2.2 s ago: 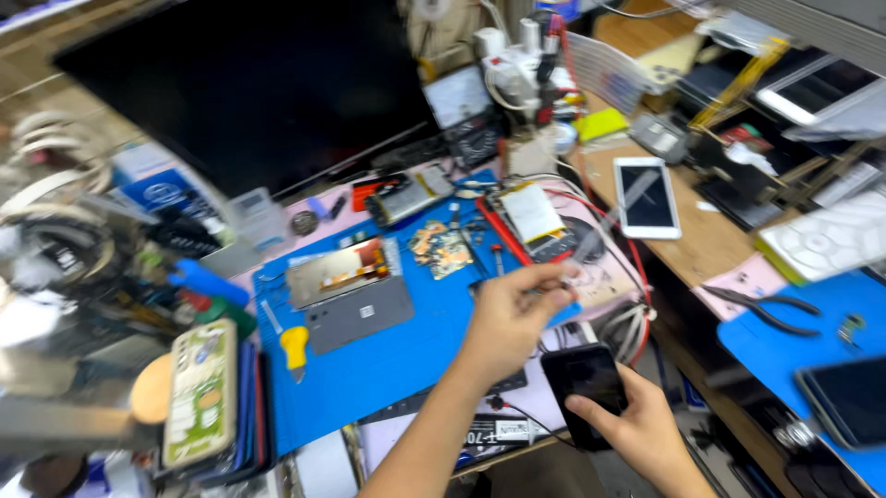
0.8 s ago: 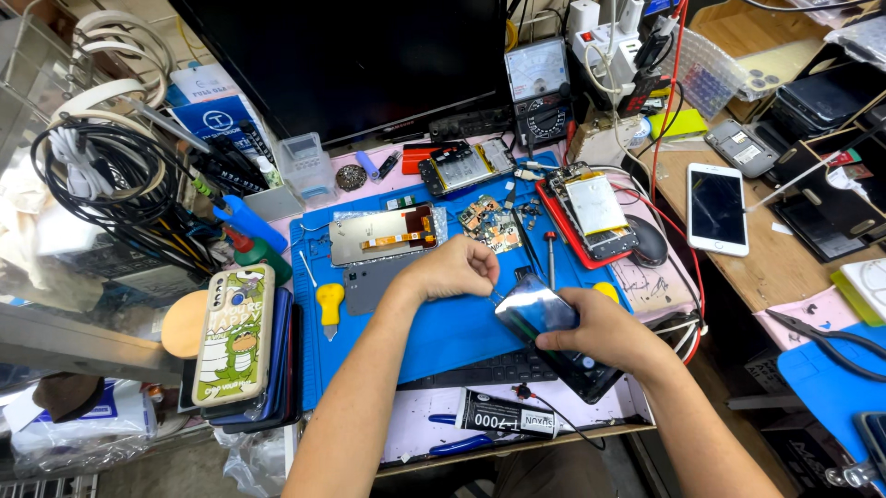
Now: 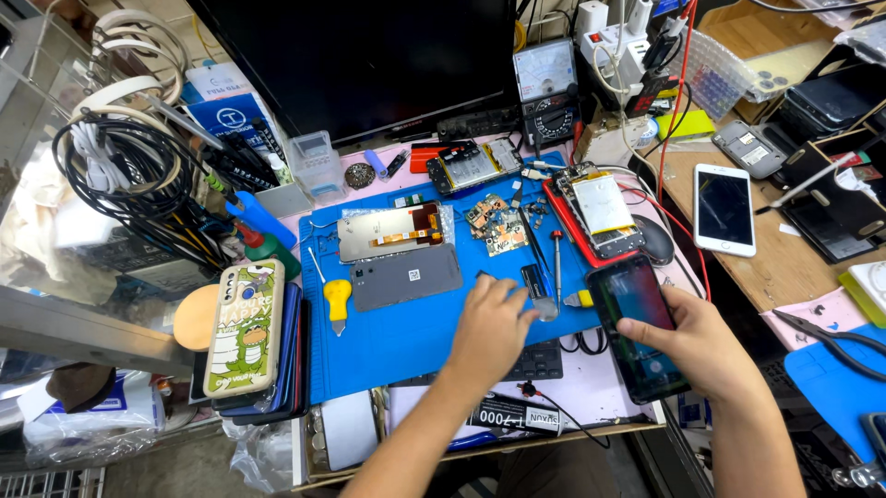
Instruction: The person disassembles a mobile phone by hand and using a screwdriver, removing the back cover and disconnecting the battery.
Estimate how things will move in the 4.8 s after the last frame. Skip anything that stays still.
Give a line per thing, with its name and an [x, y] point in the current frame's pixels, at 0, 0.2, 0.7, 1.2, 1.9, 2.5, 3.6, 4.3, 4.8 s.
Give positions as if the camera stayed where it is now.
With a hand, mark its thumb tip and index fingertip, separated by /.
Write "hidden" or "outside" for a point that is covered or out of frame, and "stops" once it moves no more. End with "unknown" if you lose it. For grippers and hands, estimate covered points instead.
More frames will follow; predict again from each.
black smartphone: [638, 329] [636, 337] [552, 363] [422, 350] [446, 419] [439, 444] [417, 346] [402, 343] [415, 344]
left hand: [534, 316]/[527, 298] [557, 308]/[550, 288] [478, 320]/[499, 304] [408, 384]/[395, 350] [408, 427]/[409, 409] [410, 458]/[424, 429] [352, 343]/[356, 314] [355, 312]/[360, 293] [375, 299]/[368, 279]
right hand: [621, 326]/[622, 305] [621, 335]/[621, 311] [538, 366]/[535, 333] [506, 324]/[511, 298] [485, 437]/[446, 402] [475, 444]/[456, 425] [486, 379]/[487, 351] [456, 400]/[448, 374] [458, 396]/[448, 357]

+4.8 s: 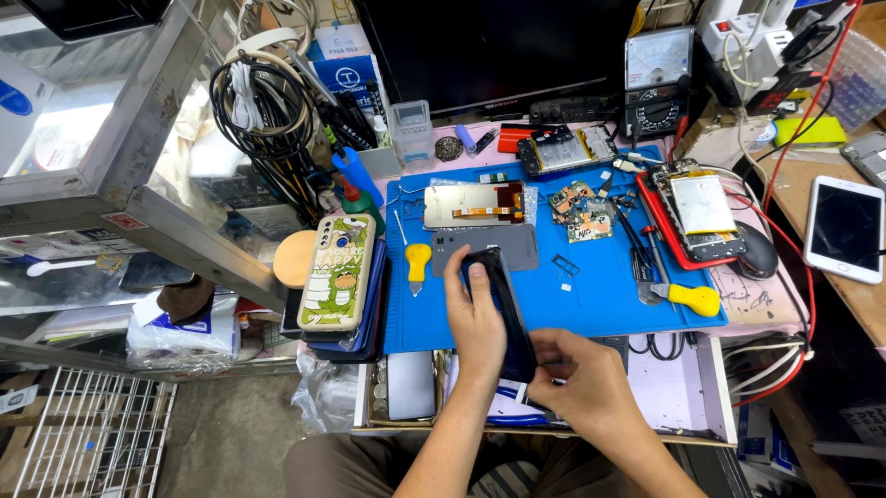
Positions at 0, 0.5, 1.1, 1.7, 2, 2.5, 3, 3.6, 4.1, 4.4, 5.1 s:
black smartphone: [504, 315] [511, 353] [509, 363] [520, 377] [518, 367] [491, 284] [492, 287] [504, 290] [517, 312] [515, 311] [484, 299]
left hand: [475, 265]/[467, 246] [482, 305]/[480, 282] [496, 321]/[501, 306] [519, 353]/[517, 315] [531, 348]/[543, 294] [455, 247]/[454, 224] [457, 247]/[454, 224] [478, 254]/[472, 229] [498, 272]/[478, 240] [489, 270]/[492, 248] [455, 268]/[461, 238]
right hand: [539, 374]/[532, 335] [534, 324]/[528, 295] [540, 380]/[528, 340] [545, 391]/[520, 338] [558, 352]/[548, 339] [531, 349]/[527, 313] [528, 349]/[525, 315] [530, 346]/[522, 307] [527, 292]/[524, 246] [540, 300]/[535, 263] [518, 298]/[506, 261]

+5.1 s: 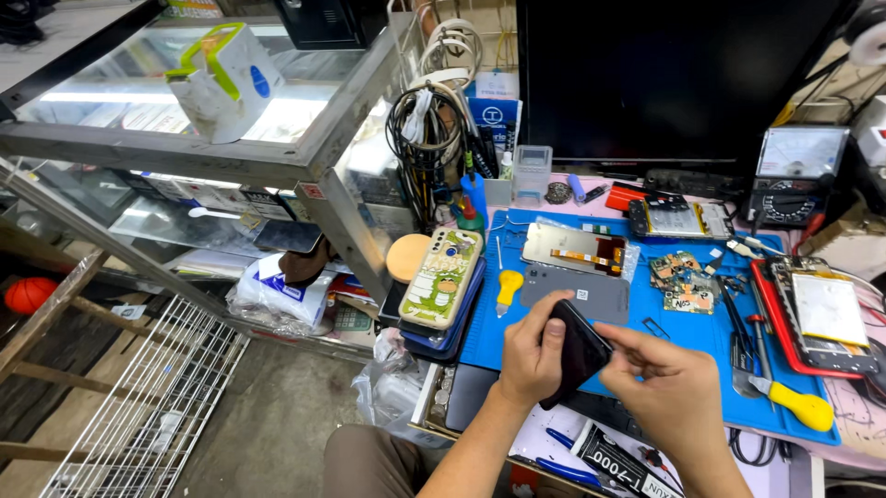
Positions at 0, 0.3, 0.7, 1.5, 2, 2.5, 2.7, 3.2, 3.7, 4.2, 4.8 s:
black smartphone: [579, 353] [578, 327] [581, 335] [584, 345] [595, 362] [583, 351] [582, 348] [550, 338] [572, 341] [582, 336] [595, 335]
left hand: [561, 316]/[570, 293] [566, 308]/[568, 267] [600, 365]/[606, 326] [558, 321]/[530, 295] [568, 296]/[566, 296] [564, 291]/[556, 292] [565, 291]/[554, 289] [518, 286]/[547, 263] [568, 285]/[570, 252] [598, 384]/[565, 277] [616, 394]/[583, 289]
right hand: [610, 363]/[605, 325] [610, 353]/[598, 293] [612, 313]/[606, 282] [630, 371]/[636, 350] [629, 400]/[630, 380] [619, 400]/[617, 370] [617, 402]/[616, 370] [619, 404]/[620, 365] [574, 420]/[583, 363] [604, 410]/[598, 359] [610, 378]/[614, 320]

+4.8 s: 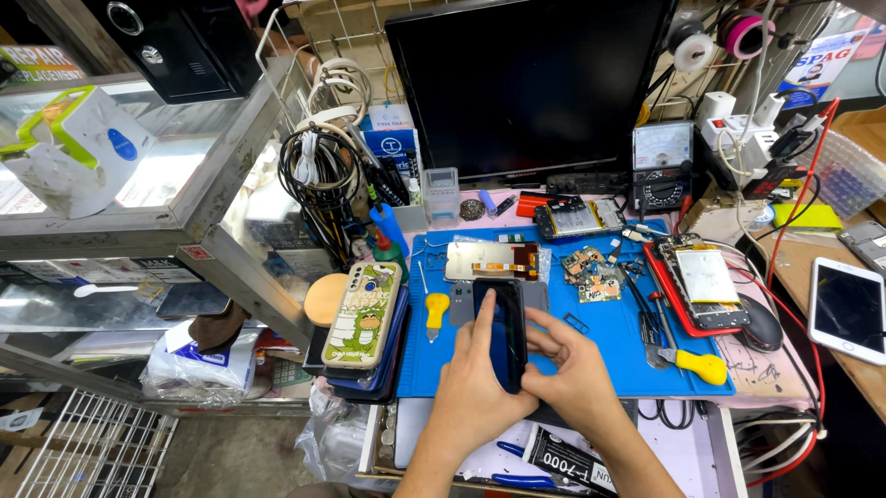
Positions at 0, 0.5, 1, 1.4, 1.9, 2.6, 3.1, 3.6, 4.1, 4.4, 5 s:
black smartphone: [504, 333] [516, 340] [517, 340] [517, 336] [519, 336] [504, 336] [474, 402] [490, 428] [495, 440] [506, 451] [509, 443]
screwdriver with red cap: [663, 322] [663, 322] [663, 322] [663, 322] [663, 322] [663, 322] [663, 322] [650, 307] [669, 291] [677, 299] [568, 394]
left hand: [529, 392]/[483, 290] [528, 403]/[504, 295] [534, 400]/[503, 294] [513, 399]/[514, 300] [497, 394]/[526, 303] [499, 396]/[493, 293] [438, 448]/[470, 348] [439, 492]/[504, 371] outside/[515, 389] outside/[517, 394] outside/[497, 371]
right hand: [525, 374]/[522, 314] [544, 320]/[542, 281] [537, 335]/[538, 288] [546, 321]/[545, 301] [546, 338]/[545, 311] [586, 311]/[580, 281] [672, 330]/[675, 326] [664, 334]/[670, 336] [663, 306]/[677, 297] [660, 305]/[672, 298] [567, 411]/[565, 393]

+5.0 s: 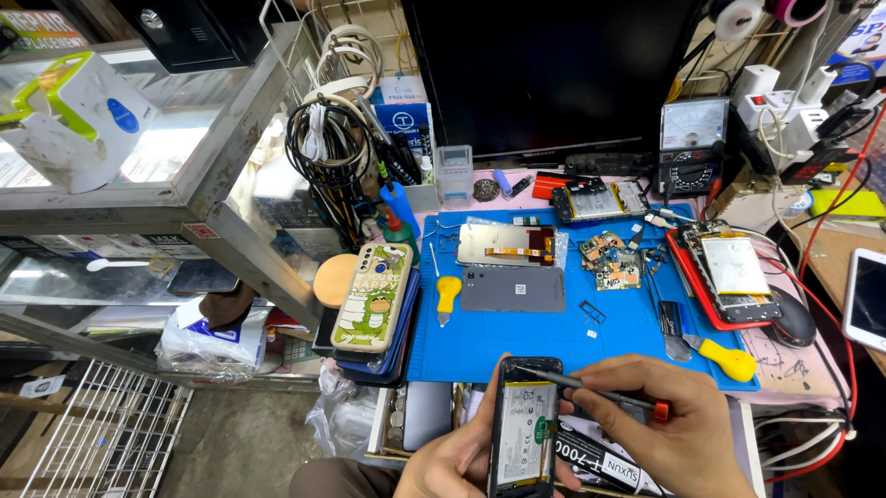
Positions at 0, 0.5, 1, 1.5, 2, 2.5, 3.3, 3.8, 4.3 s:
black smartphone: [526, 432] [533, 435] [525, 446] [529, 456] [529, 454] [527, 457] [536, 463] [537, 453] [535, 440]
screwdriver with red cap: [595, 389] [565, 390] [560, 413] [549, 443] [554, 433] [580, 431] [597, 447] [682, 458] [551, 440]
left hand: outside/[513, 357] outside/[517, 370] [477, 407]/[528, 380] [484, 423]/[523, 398] [497, 431]/[545, 414] [506, 438]/[559, 426] [502, 416]/[569, 425] [494, 416]/[559, 411] [528, 478]/[533, 379]
right hand: [587, 401]/[586, 382] [582, 438]/[589, 421] [596, 443]/[614, 435] [596, 479]/[604, 457] [573, 474]/[576, 450] [632, 489]/[631, 451] [648, 476]/[642, 434] [640, 390]/[642, 376] [539, 415]/[540, 396]

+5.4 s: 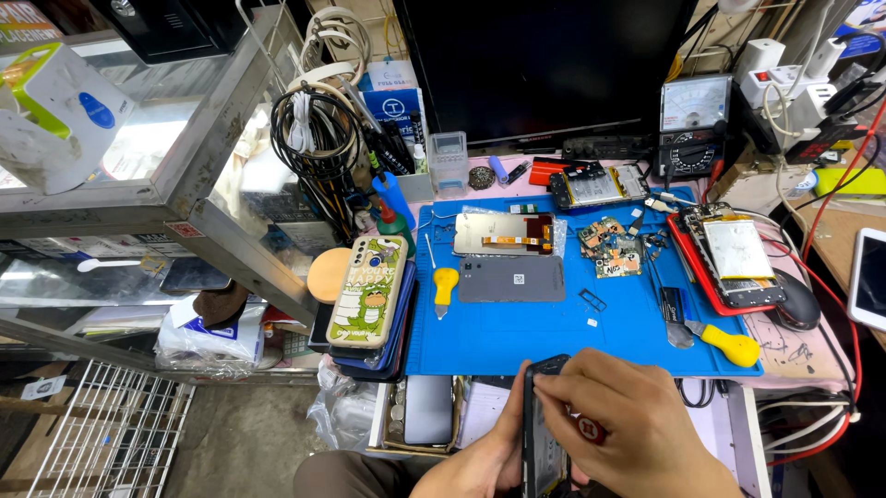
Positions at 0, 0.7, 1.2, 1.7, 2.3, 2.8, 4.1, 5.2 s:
black smartphone: [544, 437] [549, 460] [553, 454] [546, 447] [552, 462] [548, 457] [528, 448] [539, 441]
screwdriver with red cap: [586, 425] [588, 415] [611, 399] [616, 379] [583, 392] [599, 387] [632, 383] [600, 370]
left hand: [527, 459]/[531, 370] [524, 428]/[551, 391] [529, 441]/[554, 399] [502, 413]/[552, 385] [523, 430]/[559, 404] [509, 410]/[570, 407] [452, 459]/[559, 406] [505, 393]/[563, 405]
right hand: [543, 404]/[542, 384] [560, 416]/[568, 405] [589, 410]/[591, 402] [566, 373]/[575, 359] [548, 403]/[551, 393] [566, 399]/[536, 389] [587, 402]/[581, 387] [567, 378]/[561, 364]

